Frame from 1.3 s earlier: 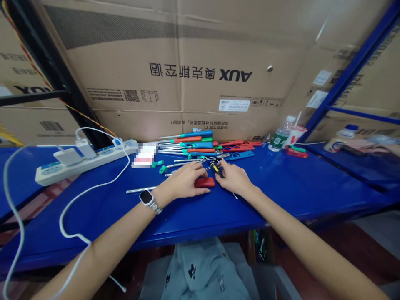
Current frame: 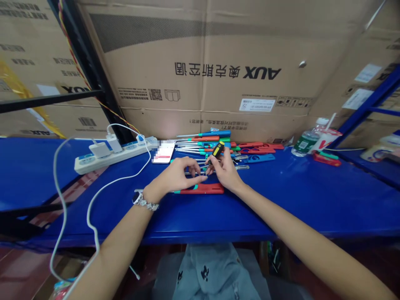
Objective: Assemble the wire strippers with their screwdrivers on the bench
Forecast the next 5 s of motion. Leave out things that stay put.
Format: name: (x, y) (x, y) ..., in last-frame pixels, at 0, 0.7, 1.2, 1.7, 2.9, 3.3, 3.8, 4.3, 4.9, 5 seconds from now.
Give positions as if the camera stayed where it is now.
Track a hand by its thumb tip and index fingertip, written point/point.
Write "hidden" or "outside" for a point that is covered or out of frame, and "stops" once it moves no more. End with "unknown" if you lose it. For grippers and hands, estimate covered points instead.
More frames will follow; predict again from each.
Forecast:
red utility lighter with long metal nozzle: (193, 190) (195, 189) (196, 183) (196, 184) (196, 184) (196, 184) (203, 181) stops
black and yellow screwdriver: (216, 152) (218, 153) (228, 149) (231, 148) (231, 147) (232, 147) (235, 147) (230, 147) (226, 148) (225, 148)
left hand: (206, 179)/(199, 177) (204, 195)/(195, 179) (202, 189)/(196, 179) (207, 173)/(207, 173) (207, 172)/(207, 172) (207, 173)/(206, 174) (216, 181)/(210, 172) (213, 184)/(210, 179) stops
right hand: (209, 155)/(213, 151) (212, 155)/(215, 152) (221, 147)/(225, 145) (224, 145)/(229, 146) (221, 151)/(228, 148) (223, 150)/(230, 146) (223, 148)/(231, 147) (221, 150)/(228, 147) (217, 152)/(224, 149) (216, 153)/(223, 149)

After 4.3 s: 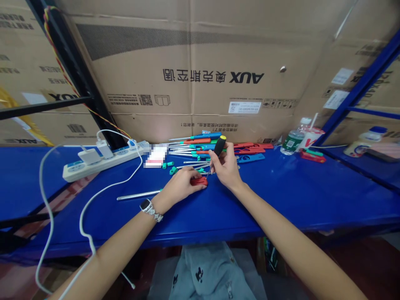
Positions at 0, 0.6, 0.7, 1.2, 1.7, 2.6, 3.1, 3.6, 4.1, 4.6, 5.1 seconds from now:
black and yellow screwdriver: (218, 149) (215, 149) (214, 149) (212, 150) (213, 150) (208, 153) (206, 151) (209, 151) (205, 151) (199, 151) (204, 152)
left hand: (205, 185)/(202, 181) (205, 186)/(202, 181) (205, 186)/(203, 181) (205, 186)/(203, 181) (205, 185)/(203, 182) (205, 186)/(202, 181) (205, 156)/(202, 149) (214, 144)/(218, 147) (217, 142)/(216, 145) (217, 142)/(211, 150) (218, 146)/(208, 145)
right hand: (209, 152)/(216, 149) (206, 154)/(213, 151) (204, 155)/(212, 151) (203, 156)/(210, 149) (205, 154)/(211, 149) (197, 162)/(209, 157) (197, 160)/(202, 158) (202, 159)/(203, 163) (197, 162)/(206, 163) (195, 166)/(201, 160) (196, 163)/(209, 166)

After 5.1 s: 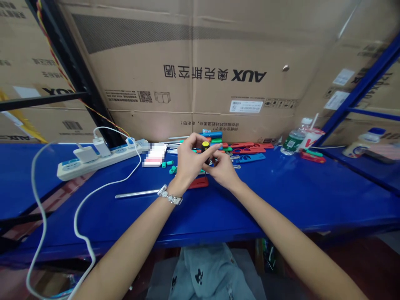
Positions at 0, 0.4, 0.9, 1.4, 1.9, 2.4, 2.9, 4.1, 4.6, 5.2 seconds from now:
red utility lighter with long metal nozzle: (194, 183) (194, 183) (194, 183) (194, 183) (194, 183) (195, 179) (194, 180) (194, 182) (189, 182) (206, 165)
black and yellow screwdriver: (206, 151) (210, 151) (209, 150) (211, 152) (210, 153) (204, 151) (211, 152) (216, 148) (220, 179) (218, 183)
left hand: (221, 145)/(210, 143) (218, 142)/(220, 143) (216, 142)/(222, 142) (214, 144)/(217, 144) (213, 143)/(218, 145) (210, 145)/(209, 143) (203, 185)/(205, 179) (206, 186)/(205, 180) (192, 189)/(191, 180) (207, 173)/(211, 165)
right hand: (197, 162)/(210, 165) (204, 160)/(208, 163) (206, 160)/(205, 162) (204, 161)/(203, 161) (202, 163)/(204, 161) (198, 165)/(203, 166) (202, 164)/(206, 160) (205, 154)/(213, 157) (217, 183)/(222, 183) (211, 172)/(206, 165)

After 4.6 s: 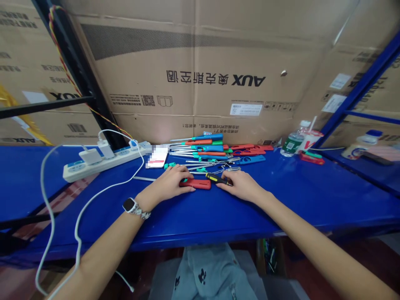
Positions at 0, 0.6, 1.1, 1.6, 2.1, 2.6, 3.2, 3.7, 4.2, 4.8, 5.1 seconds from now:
red utility lighter with long metal nozzle: (191, 183) (208, 168) (210, 146) (208, 149) (210, 150) (222, 149) stops
blue lighter casing half: (251, 160) (251, 160) (251, 160) (251, 160) (251, 160) (246, 158) (255, 158) (259, 157) (215, 170) (203, 176) (205, 181)
blue lighter casing half: hidden hidden hidden hidden hidden hidden (252, 158) (256, 156) (215, 169) (208, 148) (203, 146)
left hand: (194, 190)/(193, 181) (208, 174)/(212, 167) (196, 148)/(200, 148) (196, 151)/(200, 152) (192, 152)/(197, 153) (218, 152)/(220, 153) (243, 163)/(244, 158) (250, 162)/(249, 152) (212, 173)/(210, 169) (192, 181)/(198, 178) (194, 189)/(197, 179)
right hand: (218, 185)/(223, 184) (212, 173)/(208, 167) (222, 149)/(221, 145) (222, 153)/(217, 150) (224, 155)/(218, 151) (253, 159)/(241, 154) (256, 163)/(250, 157) (260, 165)/(254, 160) (215, 175)/(214, 174) (209, 152)/(205, 153) (206, 149)/(204, 143)

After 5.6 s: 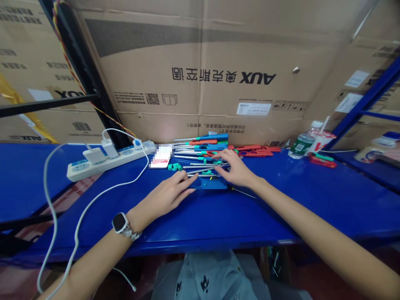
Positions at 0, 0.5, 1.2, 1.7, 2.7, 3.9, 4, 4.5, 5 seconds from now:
blue lighter casing half: (208, 184) (209, 184) (229, 144) (207, 182) (205, 192) stops
metal nozzle tube with wires: hidden hidden hidden hidden (201, 175) (193, 155) (193, 155) (192, 168) (191, 183)
left hand: (194, 191)/(202, 177) (188, 191)/(198, 182) (199, 148)/(204, 145) (202, 150)/(205, 145) (196, 177)/(197, 176) (189, 160)/(188, 159) (189, 159)/(188, 158) (189, 170)/(179, 178) (190, 177)/(175, 188)
right hand: (215, 167)/(212, 160) (215, 150)/(212, 146) (234, 147)/(235, 147) (219, 182)/(214, 182) (231, 171)/(222, 169) (216, 177)/(213, 162) (211, 177)/(211, 164) (218, 177)/(216, 174) (213, 191)/(211, 189)

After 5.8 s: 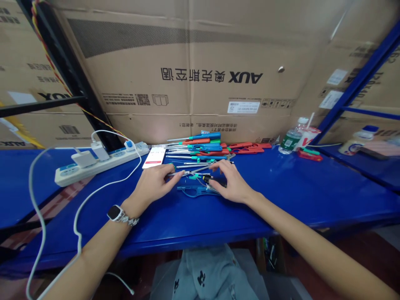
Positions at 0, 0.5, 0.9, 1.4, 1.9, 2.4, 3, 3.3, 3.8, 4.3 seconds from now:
metal nozzle tube with wires: (182, 173) (184, 178) (183, 175) (181, 177) (178, 183) (154, 189) stops
left hand: (183, 173)/(171, 181) (182, 172)/(166, 184) (180, 167)/(165, 182) (180, 169)/(164, 186) (191, 184)/(187, 179) (199, 191)/(200, 193) (198, 192)/(203, 194) (196, 195)/(205, 195) (197, 199)/(203, 198) (198, 198)/(203, 197)
right hand: (210, 181)/(209, 173) (208, 177)/(202, 175) (202, 193)/(203, 176) (207, 180)/(199, 177) (205, 180)/(195, 171) (204, 181)/(195, 172) (203, 186)/(197, 181) (204, 187)/(198, 183) (208, 187)/(205, 184) (216, 190)/(204, 185)

